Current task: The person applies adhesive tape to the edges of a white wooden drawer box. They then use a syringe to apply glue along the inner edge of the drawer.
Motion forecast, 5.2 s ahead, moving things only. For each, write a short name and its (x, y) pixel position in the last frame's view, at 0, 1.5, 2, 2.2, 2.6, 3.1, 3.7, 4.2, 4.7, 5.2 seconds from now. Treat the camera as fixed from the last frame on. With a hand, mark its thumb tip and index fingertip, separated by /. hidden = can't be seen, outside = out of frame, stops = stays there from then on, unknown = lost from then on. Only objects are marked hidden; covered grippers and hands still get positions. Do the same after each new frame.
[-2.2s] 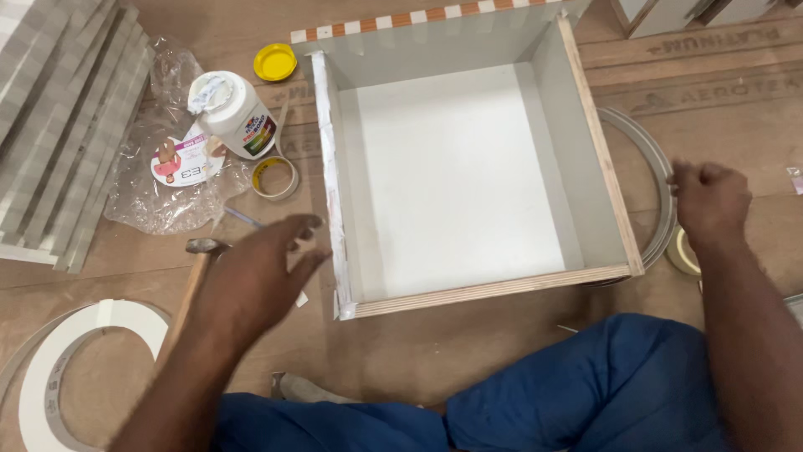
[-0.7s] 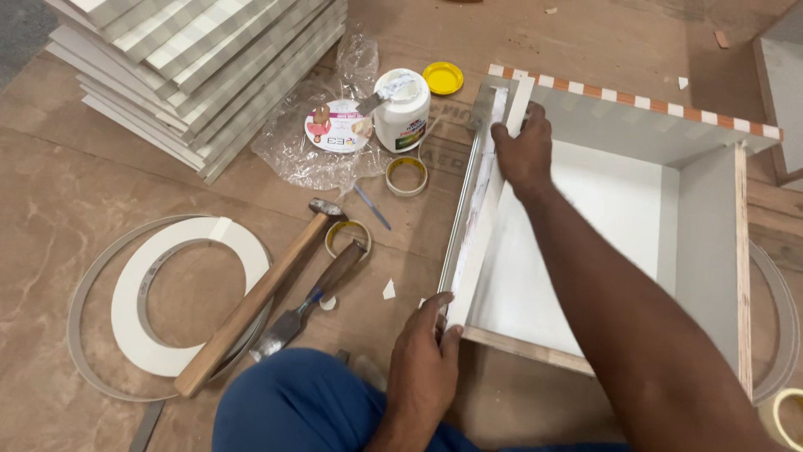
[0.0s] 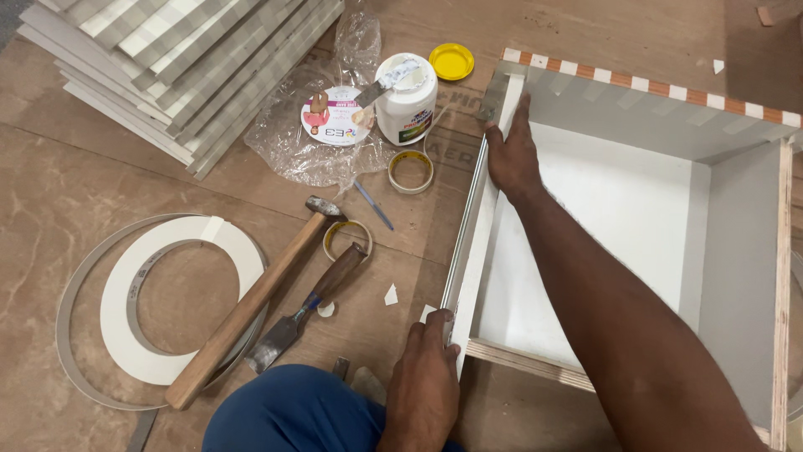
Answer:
white edge banding strip: (484, 226) (484, 210) (490, 214) (492, 222) (490, 221) (488, 223) (481, 207) (483, 215) (480, 205) (487, 216)
left hand: (452, 346)/(447, 311) (465, 327)/(453, 294) (468, 333)/(448, 296) (462, 336)/(442, 306) (460, 344)/(447, 322) (456, 345)/(446, 320) (452, 336)/(444, 316) (454, 344)/(446, 331) (449, 338)/(441, 326) (451, 340)/(443, 319)
right hand: (490, 124)/(530, 93) (492, 121)/(517, 89) (470, 246)/(498, 187) (460, 337)/(485, 252) (457, 301)/(489, 232) (463, 237)/(497, 186) (484, 110)/(513, 79) (486, 159)/(504, 121) (488, 124)/(506, 88) (463, 353)/(456, 294)

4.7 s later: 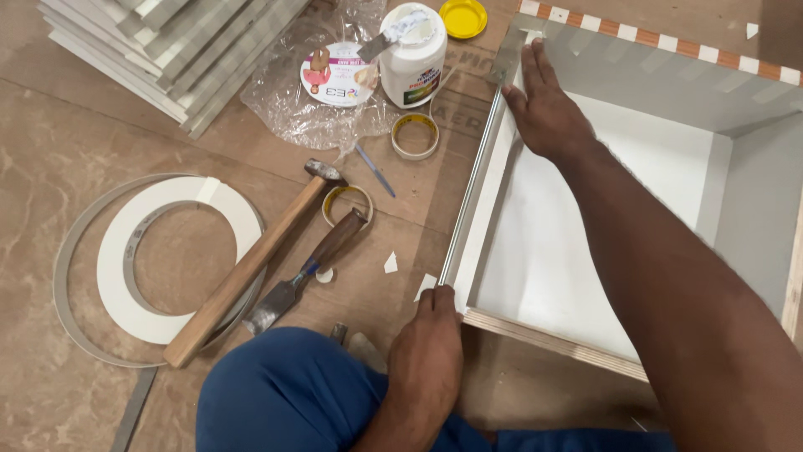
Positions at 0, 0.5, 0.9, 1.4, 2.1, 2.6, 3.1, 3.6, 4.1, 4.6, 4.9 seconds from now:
white edge banding strip: (494, 178) (502, 192) (497, 184) (497, 181) (503, 189) (491, 186) (498, 187) (505, 192) (500, 182) (497, 175) (510, 175)
left hand: (454, 317)/(447, 305) (457, 319)/(449, 297) (457, 319)/(446, 300) (462, 313)/(444, 286) (465, 319)/(439, 290) (457, 316)/(436, 284) (476, 315)/(448, 292) (480, 304)/(456, 289) (478, 302)/(454, 288) (476, 299)/(449, 280) (474, 294)/(450, 279)
right hand: (507, 89)/(530, 48) (468, 333)/(463, 271) (514, 136)/(515, 93) (503, 164)/(506, 117) (505, 239)/(498, 187) (528, 87)/(533, 45) (489, 242)/(499, 195) (487, 244)/(501, 213) (513, 104)/(540, 77) (507, 79)/(543, 50) (504, 189)/(522, 157)

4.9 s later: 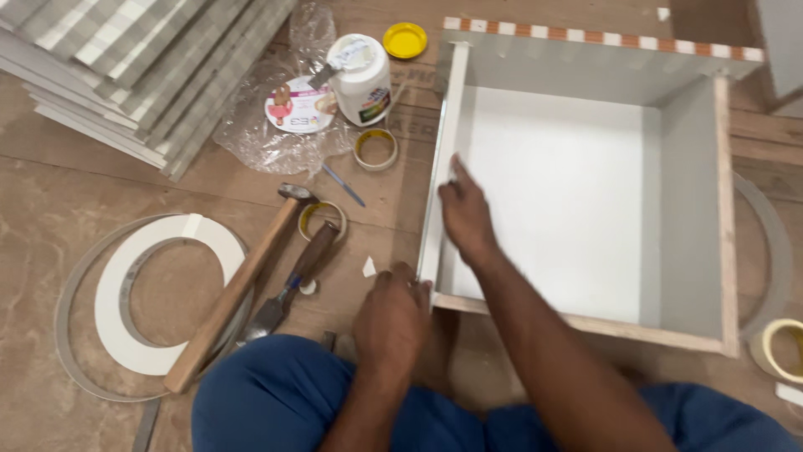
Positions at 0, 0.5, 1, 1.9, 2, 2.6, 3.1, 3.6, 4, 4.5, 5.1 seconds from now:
white wooden drawer box: (580, 188) (580, 188) (580, 188) (580, 188) (580, 188) (580, 188) (580, 188) (582, 201) (595, 222) stops
white edge banding strip: (440, 176) (460, 196) (487, 214) (436, 228) (436, 228) (436, 228) (436, 228) (436, 228) (436, 228) (441, 239) (465, 235)
cream masking tape roll: (782, 350) (782, 350) outside (528, 196) (515, 214) (472, 233) (449, 229) (385, 187) (386, 181) (395, 207) (420, 137)
left hand: (426, 285)/(405, 276) (456, 281)/(442, 237) (509, 280)/(486, 236) (485, 267)/(473, 253) (434, 238)/(428, 227) (464, 282)/(451, 225) (457, 269)/(439, 225) (405, 201)/(389, 173) (404, 191)/(383, 168) (417, 218)/(399, 192) (419, 155)/(428, 153)
right hand: (442, 189)/(456, 160) (615, 285)/(597, 264) outside (578, 237)/(546, 217) (576, 238)/(544, 234) (525, 220)/(482, 227) (470, 230)/(468, 225) (496, 333)/(499, 313) (499, 289)/(502, 268) (430, 130)/(444, 93) (455, 116)/(441, 115)

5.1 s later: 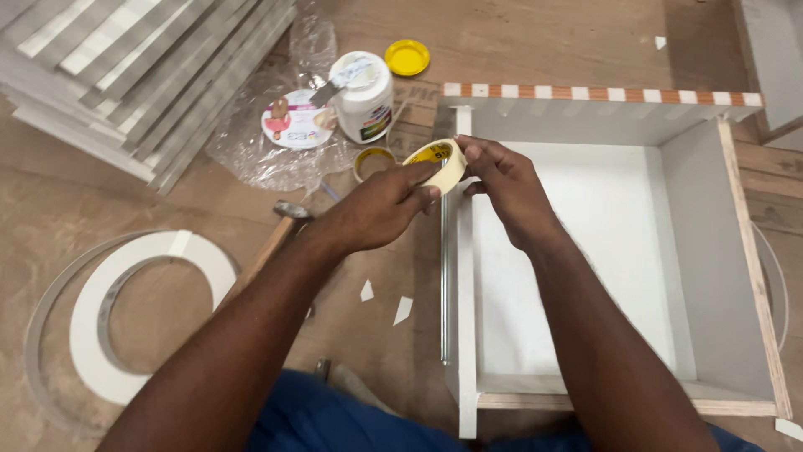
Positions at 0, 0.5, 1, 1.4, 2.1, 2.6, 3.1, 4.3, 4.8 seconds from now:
cream masking tape roll: (434, 167) (453, 139) (418, 131) (417, 141) (420, 159) (421, 164) (428, 174) (409, 177) (432, 151)
left hand: (436, 189)/(443, 185) (453, 155)/(460, 147) (438, 115)/(425, 133) (436, 118)/(418, 135) (454, 130)/(426, 152) (447, 129)/(431, 153) (452, 130)/(446, 143) (435, 161)/(418, 180) (430, 169)/(426, 162)
right hand: (474, 150)/(455, 145) (495, 125)/(494, 118) (487, 107)/(483, 114) (480, 109)/(484, 119) (473, 119)/(464, 129) (449, 117)/(472, 121) (446, 126)/(476, 126) (446, 130)/(485, 116) (460, 143)/(480, 146)

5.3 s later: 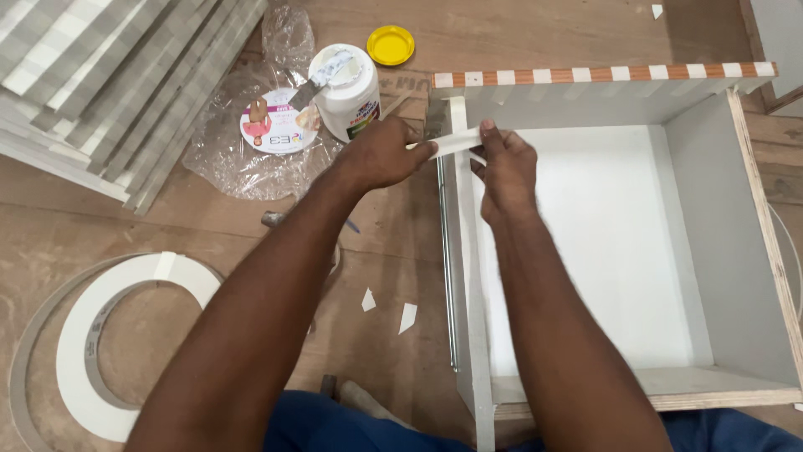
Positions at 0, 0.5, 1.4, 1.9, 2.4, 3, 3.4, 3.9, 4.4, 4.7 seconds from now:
cream masking tape roll: (408, 153) (410, 173) (414, 190) (412, 191) (432, 165) (424, 189) (412, 210) (417, 215) (403, 242) (414, 203)
left hand: (442, 149)/(428, 158) (435, 151)/(421, 170) (443, 157)/(415, 185) (424, 174)/(419, 188) (433, 191)/(436, 186) (436, 180)/(428, 191) (452, 188)/(415, 209) (447, 182)/(420, 207) (429, 211)/(418, 224) (422, 213)/(415, 208)
right hand: (486, 124)/(479, 140) (479, 135)/(477, 147) (441, 149)/(467, 138) (440, 152)/(467, 137) (438, 174)/(459, 154) (496, 164)/(491, 170) (469, 176)/(462, 187) (450, 179)/(468, 190) (456, 187)/(471, 166) (433, 193)/(484, 144)

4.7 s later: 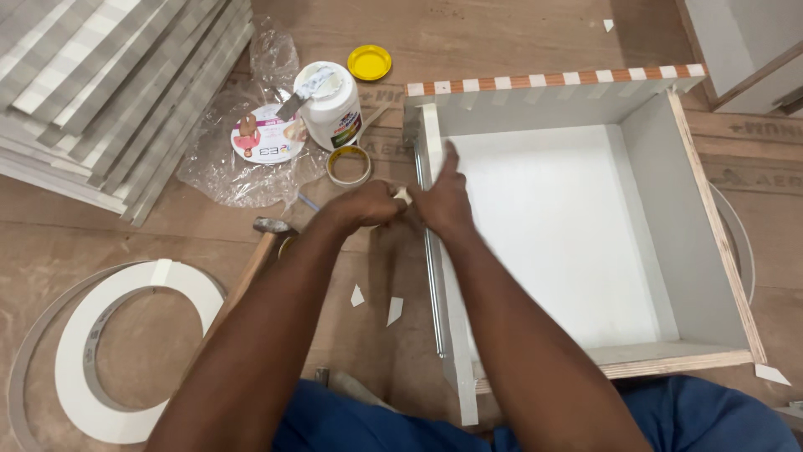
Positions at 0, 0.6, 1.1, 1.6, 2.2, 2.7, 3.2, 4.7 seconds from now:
cream masking tape roll: (395, 201) (387, 206) (408, 182) (412, 152) (418, 144) (410, 146) (415, 170) (384, 230)
left hand: (402, 210)/(397, 206) (410, 202)/(395, 220) (407, 212)/(412, 192) (417, 199)/(426, 173) (408, 185)/(429, 170) (420, 191)/(429, 170) (436, 208)/(430, 186) (419, 212)/(397, 233)
right hand: (410, 188)/(454, 144) (464, 172)/(458, 191) (467, 192)/(474, 165) (444, 170)/(450, 149) (457, 166)/(462, 154) (467, 161)/(460, 163) (452, 165)/(456, 168) (452, 195)/(458, 201)

